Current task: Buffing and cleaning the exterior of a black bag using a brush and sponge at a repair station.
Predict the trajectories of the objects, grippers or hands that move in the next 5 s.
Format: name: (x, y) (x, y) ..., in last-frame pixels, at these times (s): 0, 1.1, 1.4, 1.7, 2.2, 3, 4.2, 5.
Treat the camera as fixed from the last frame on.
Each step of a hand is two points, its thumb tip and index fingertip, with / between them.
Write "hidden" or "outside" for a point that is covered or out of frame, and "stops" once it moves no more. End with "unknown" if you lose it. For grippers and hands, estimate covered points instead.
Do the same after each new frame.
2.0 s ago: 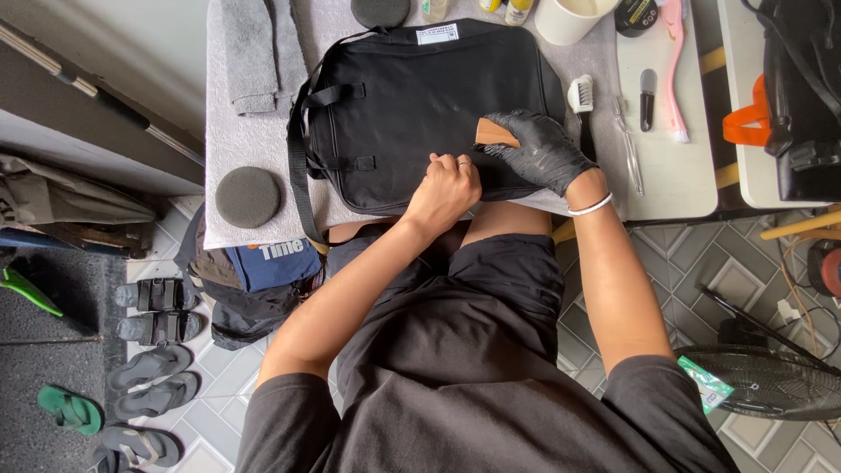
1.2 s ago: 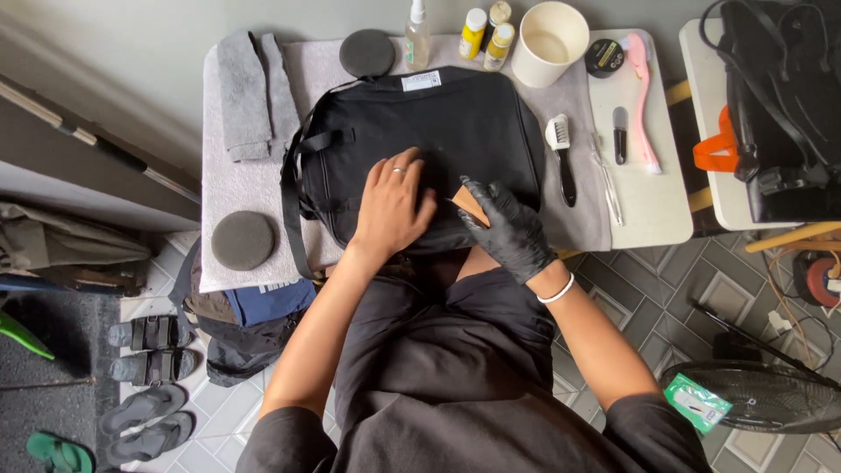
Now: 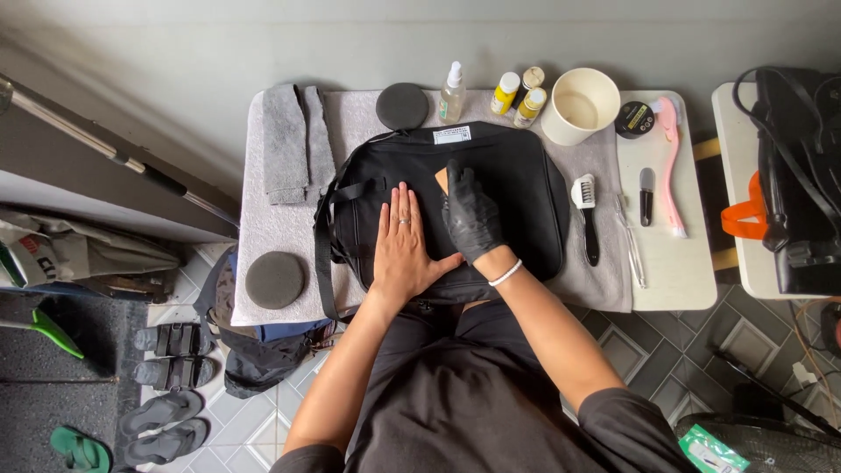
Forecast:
wooden block brush with black bristles: (445, 181) (523, 240) (533, 233) (547, 233) (556, 226) (535, 229) (504, 229) (461, 173)
left hand: (466, 260)/(412, 193) (480, 272)/(442, 207) (470, 305)/(481, 240) (467, 281)/(477, 235) (463, 296)/(474, 236) (468, 295)/(478, 236) (469, 296)/(480, 236) (469, 294)/(482, 245)
right hand: (448, 198)/(455, 157) (515, 249)/(524, 222) (517, 239)/(538, 215) (525, 235)/(551, 215) (534, 223)/(561, 208) (519, 231)/(541, 209) (489, 232)/(505, 203) (457, 188)/(459, 158)

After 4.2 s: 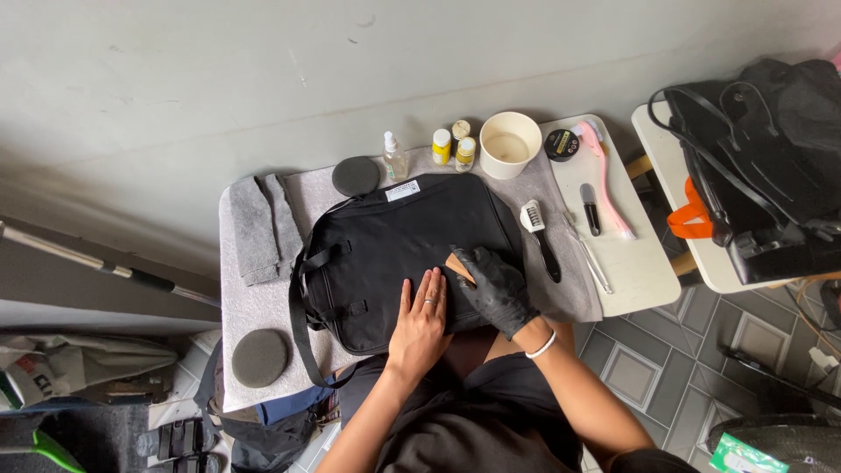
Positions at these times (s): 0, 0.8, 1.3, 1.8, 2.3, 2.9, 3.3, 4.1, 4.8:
black bag with orange music-note panel: (413, 261) (413, 261) (413, 261) (413, 261) (416, 261) (412, 263) (388, 236) (444, 296) (419, 277)
wooden block brush with black bristles: (460, 269) (414, 225) (558, 240) (629, 269) (632, 276) stops
left hand: (448, 339)/(444, 279) (448, 337)/(448, 287) (454, 342)/(452, 292) (453, 347)/(454, 295) (457, 325)/(459, 300) (405, 316)/(412, 307) (229, 382)/(214, 377) (305, 338)/(287, 321) (321, 296)/(294, 298)
right hand: (453, 274)/(460, 245) (417, 238)/(413, 212) (547, 245)/(560, 219) (636, 261)/(637, 256) (666, 268)/(652, 265) (516, 270)/(518, 258) (442, 274)/(453, 241) (529, 220)/(509, 208) (447, 194)/(444, 180)

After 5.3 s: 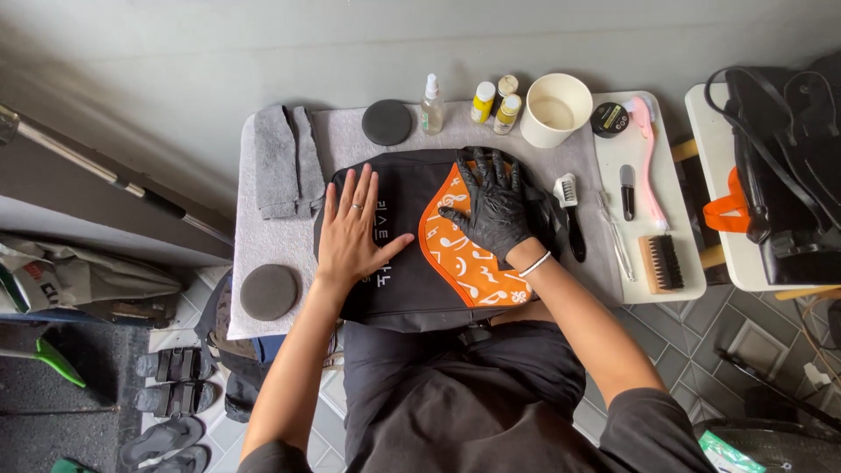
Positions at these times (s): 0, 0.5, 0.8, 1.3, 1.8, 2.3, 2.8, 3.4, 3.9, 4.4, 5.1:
clear toothbrush: (616, 236) (616, 236) (616, 236) (616, 236) (616, 236) (616, 236) (616, 236) (609, 208) (565, 108) (570, 100) (454, 210)
left hand: (415, 237)/(375, 174) (418, 250)/(372, 178) (418, 251)/(373, 178) (418, 251)/(372, 178) (418, 250)/(372, 178) (419, 248)/(373, 177) (420, 246)/(373, 175) (419, 243)/(372, 175) (414, 234)/(372, 176) (411, 227)/(375, 178) (404, 224)/(373, 180)
right hand: (439, 205)/(460, 156) (445, 205)/(463, 156) (445, 203)/(463, 156) (446, 205)/(463, 156) (445, 203)/(463, 155) (447, 203)/(463, 154) (477, 193)/(482, 170) (613, 232)/(617, 216) (587, 119)/(585, 110) (583, 107)/(576, 109) (467, 217)/(467, 219)

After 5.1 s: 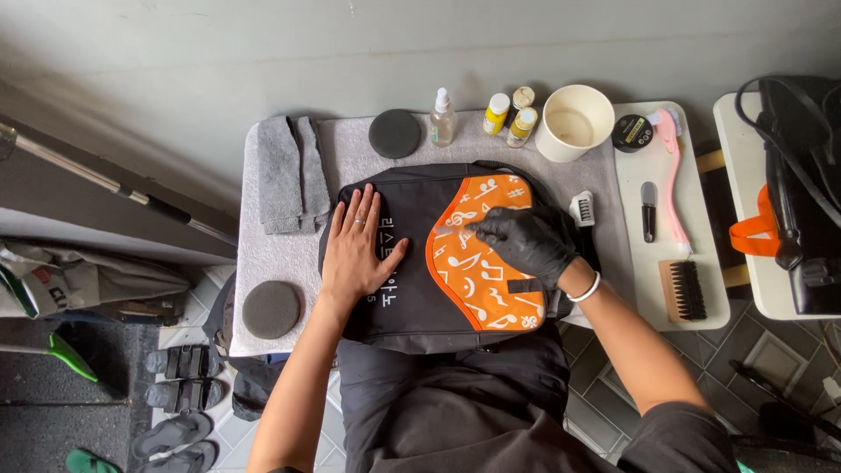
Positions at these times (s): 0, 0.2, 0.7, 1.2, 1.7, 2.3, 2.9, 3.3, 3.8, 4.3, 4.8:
clear toothbrush: (463, 229) (456, 224) (462, 205) (459, 206) (443, 223) (438, 219) (456, 224) (450, 231) (452, 217) stops
right hand: (476, 235)/(476, 238) (468, 231)/(468, 232) (478, 219)/(475, 217) (475, 222)/(468, 214) (457, 228)/(454, 227) (454, 224)/(447, 221) (466, 230)/(467, 228) (466, 242)/(466, 242) (464, 228)/(466, 231) (457, 237)/(457, 235) (465, 232)/(457, 223)

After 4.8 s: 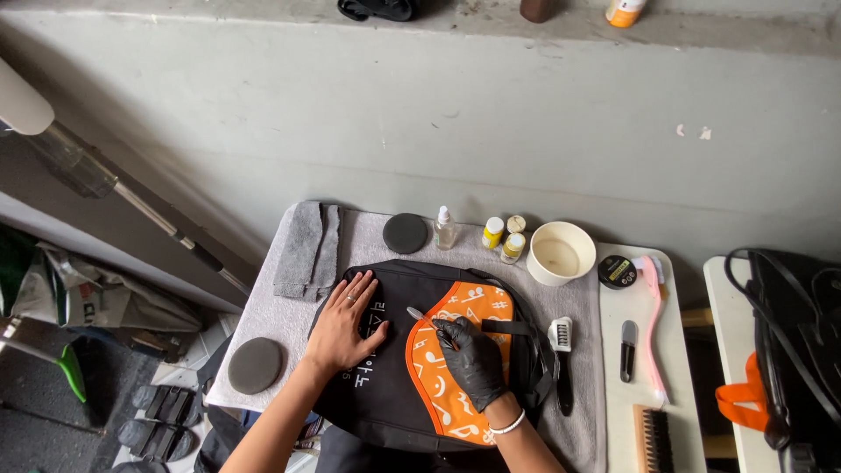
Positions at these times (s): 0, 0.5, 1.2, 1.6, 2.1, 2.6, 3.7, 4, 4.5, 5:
clear toothbrush: (428, 321) (428, 319) (448, 305) (454, 309) (461, 296) (436, 303) (433, 308) (429, 318) (434, 309) (557, 251)
right hand: (442, 332)/(437, 322) (441, 331)/(438, 321) (455, 318)/(451, 315) (460, 324)/(458, 323) (467, 311)/(465, 308) (446, 310)/(445, 309) (441, 312)/(441, 314) (436, 324)/(437, 322) (443, 319)/(437, 311) (569, 270)/(568, 263)

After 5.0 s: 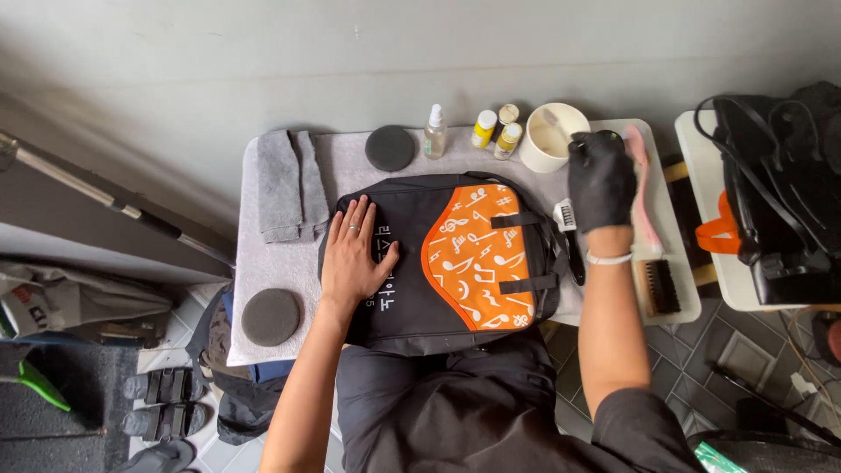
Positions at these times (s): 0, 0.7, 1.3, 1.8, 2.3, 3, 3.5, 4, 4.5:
clear toothbrush: (561, 129) (569, 130) (558, 153) (441, 238) (443, 240) (428, 247) (426, 243) (418, 239) (408, 243)
left hand: (399, 247)/(374, 206) (398, 245)/(374, 205) (398, 245)/(373, 205) (388, 241)/(374, 205) (388, 240)/(373, 206) (382, 240)/(373, 205) (383, 240)/(373, 206) (373, 238)/(373, 206) (372, 237)/(373, 207)
right hand: (576, 145)/(574, 138) (590, 134)/(584, 132) (567, 158)/(559, 154) (458, 246)/(454, 243) (456, 246)/(453, 241) (438, 251)/(436, 249) (438, 246)/(437, 246) (431, 242)/(426, 238) (421, 243)/(415, 237)

